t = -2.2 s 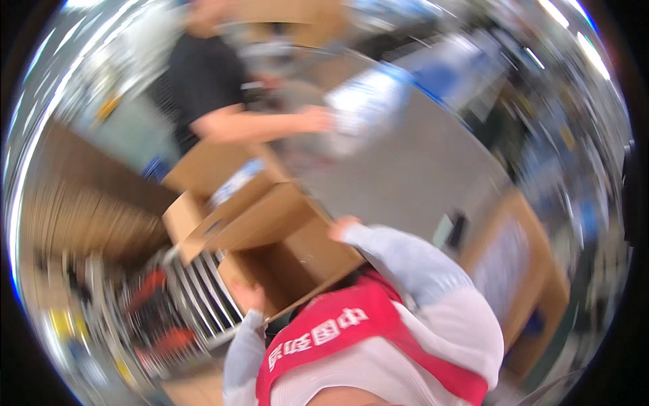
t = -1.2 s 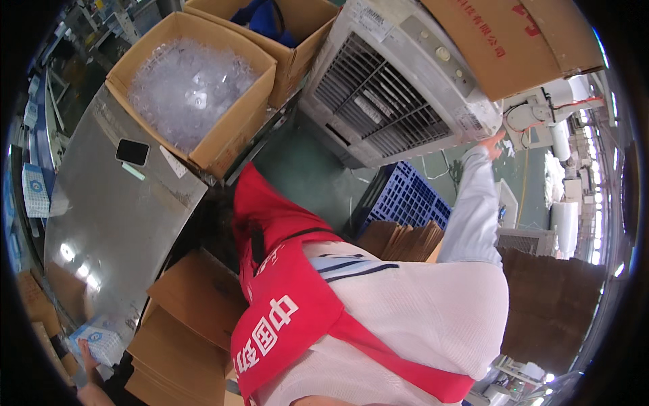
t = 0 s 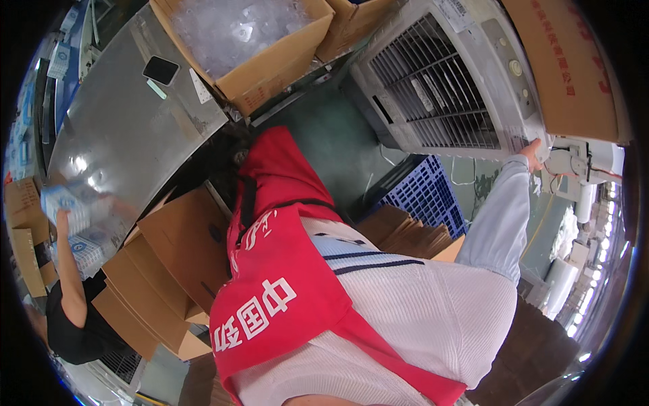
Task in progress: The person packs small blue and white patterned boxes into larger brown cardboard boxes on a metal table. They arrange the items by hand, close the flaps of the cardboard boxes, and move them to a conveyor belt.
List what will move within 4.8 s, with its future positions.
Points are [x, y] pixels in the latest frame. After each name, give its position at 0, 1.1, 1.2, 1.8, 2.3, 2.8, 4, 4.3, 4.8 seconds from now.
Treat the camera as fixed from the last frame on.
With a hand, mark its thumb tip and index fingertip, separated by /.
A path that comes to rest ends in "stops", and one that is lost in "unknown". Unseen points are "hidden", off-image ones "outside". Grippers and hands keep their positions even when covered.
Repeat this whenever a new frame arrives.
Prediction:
blue and white patterned box: hidden hidden hidden hidden hidden hidden [44, 150] [46, 146] [71, 184]
left hand: [70, 270]/[58, 265] [220, 287]/[219, 307] [226, 290]/[225, 310] [234, 276]/[233, 299] [241, 283]/[240, 300] [247, 286]/[251, 297] unknown
right hand: [536, 136]/[541, 168] [173, 148]/[171, 146] [163, 166]/[159, 166] [154, 181]/[139, 183] [153, 188]/[140, 190] [152, 187]/[139, 188] [69, 162]/[63, 168] [75, 156]/[74, 153] [75, 165]/[67, 163]

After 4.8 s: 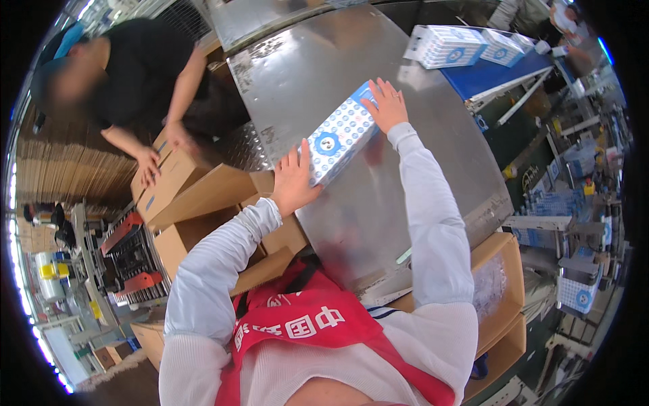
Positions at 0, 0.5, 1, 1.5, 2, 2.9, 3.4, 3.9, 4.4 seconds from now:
blue and white patterned box: [340, 135] [310, 127] [212, 201] [239, 262] [252, 258] stops
blue and white patterned box: [448, 47] [408, 53] [320, 104] [184, 231] [235, 239] stops
blue and white patterned box: [500, 48] [500, 48] [500, 48] [500, 48] [500, 48] [331, 143] [189, 233] [217, 215] [222, 223]
left hand: [321, 186]/[303, 141] [274, 191]/[248, 141] [198, 254]/[172, 216] [245, 269]/[244, 249] [245, 281]/[237, 253] [340, 167]/[323, 119] [205, 261]/[199, 239] [242, 254]/[236, 214] [241, 263]/[235, 230]
right hand: [366, 100]/[372, 82] [393, 67]/[395, 32] [340, 115]/[335, 69] [236, 231]/[193, 213] [242, 181]/[244, 180] [452, 237]/[461, 229] [424, 315]/[430, 312] [435, 319]/[440, 313] [434, 295]/[432, 283]

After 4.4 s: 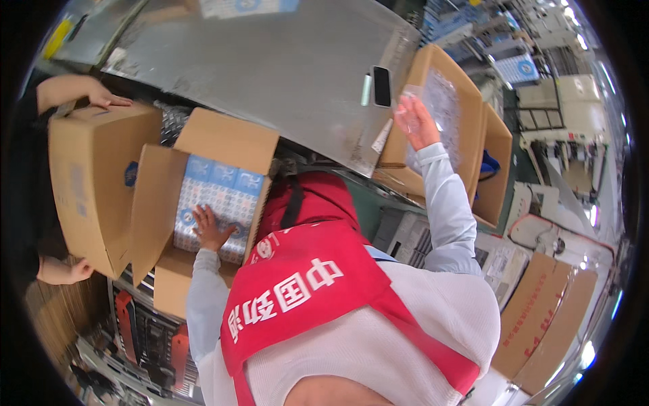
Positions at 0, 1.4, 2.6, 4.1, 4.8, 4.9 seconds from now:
blue and white patterned box: outside outside outside [275, 40] [117, 54] [101, 113]
blue and white patterned box: outside outside outside [310, 33] [238, 3] [206, 86]
blue and white patterned box: hidden hidden outside [335, 58] [325, 5] [302, 87]
small clear plastic packet: [409, 110] [212, 208] hidden hidden hidden hidden
left hand: [235, 229]/[206, 204] [211, 227]/[201, 223] [246, 62]/[225, 24] [286, 68]/[232, 54] [131, 149]/[134, 126] [55, 217]/[94, 163]
right hand: [420, 101]/[409, 97] [451, 109]/[453, 113] outside [340, 53]/[332, 54] [314, 126]/[286, 110] [308, 181]/[276, 165]

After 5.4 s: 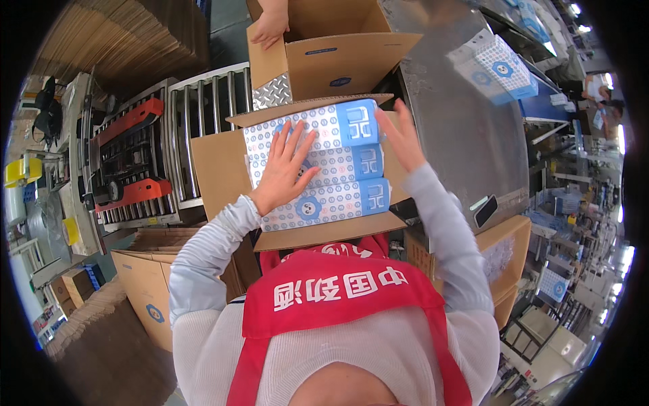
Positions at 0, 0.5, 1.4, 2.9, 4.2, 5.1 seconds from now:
brown cardboard box: [307, 175] [307, 175] [302, 157] [104, 159] hidden hidden
brown cardboard box: [147, 294] [147, 294] [147, 294] [147, 294] [333, 188] [329, 260]
blue and white patterned box: [309, 132] [295, 134] [293, 127] hidden hidden hidden
blue and white patterned box: [316, 168] [304, 167] [300, 150] hidden hidden hidden
blue and white patterned box: [322, 203] [312, 202] [307, 171] hidden hidden hidden
left hand: [315, 171]/[314, 133] [291, 175]/[273, 147] [292, 214]/[271, 162] [164, 168]/[143, 164] [608, 297]/outside [223, 128]/[177, 146]
right hand: [380, 113]/[393, 105] [326, 154]/[334, 125] [320, 148]/[319, 121] [179, 119]/[187, 129] [411, 171]/[415, 159] [491, 126]/[494, 94]

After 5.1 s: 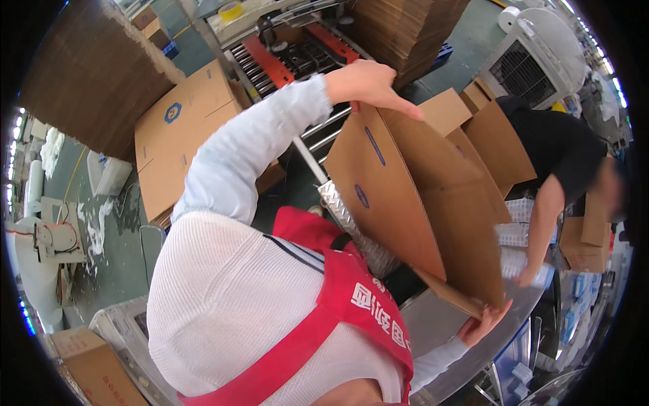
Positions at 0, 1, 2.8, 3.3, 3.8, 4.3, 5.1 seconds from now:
brown cardboard box: [416, 208] [362, 170] [410, 231] [409, 226] stops
left hand: [417, 121]/[375, 93] [338, 113]/[344, 108] [437, 256]/[455, 229] [418, 285]/[425, 268] [404, 277]/[404, 265] [400, 276]/[405, 261] [397, 273]/[401, 258]
right hand: [491, 310]/[511, 299] [402, 257]/[399, 256] [423, 272]/[421, 280] [436, 289]/[446, 286] [427, 296]/[442, 293] [425, 292]/[441, 291] [426, 289]/[443, 288]

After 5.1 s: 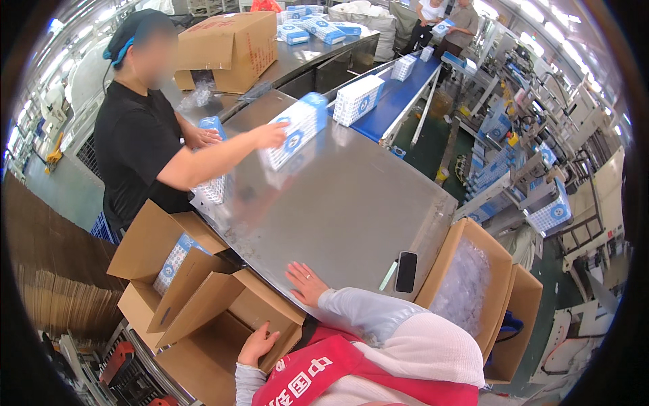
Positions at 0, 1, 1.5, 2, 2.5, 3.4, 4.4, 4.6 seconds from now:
blue and white patterned box: [404, 67] [404, 67] [404, 67] [404, 67] [404, 67] [271, 234] [319, 146] [288, 183]
blue and white patterned box: hidden [375, 87] [375, 87] [375, 87] [375, 87] [375, 87] [341, 107] [326, 122]
left hand: [278, 334]/[266, 324] [282, 333]/[270, 324] [292, 330]/[280, 321] [292, 327]/[279, 319] [278, 350]/[268, 340] [295, 255]/[277, 229] [276, 259]/[231, 230] [260, 288]/[213, 262]
right hand: [293, 291]/[288, 273] [294, 291]/[288, 273] [300, 287]/[292, 269] [298, 285]/[291, 268] [279, 256]/[267, 239] [287, 220]/[278, 201] [318, 133]/[312, 115] [297, 140]/[299, 112]

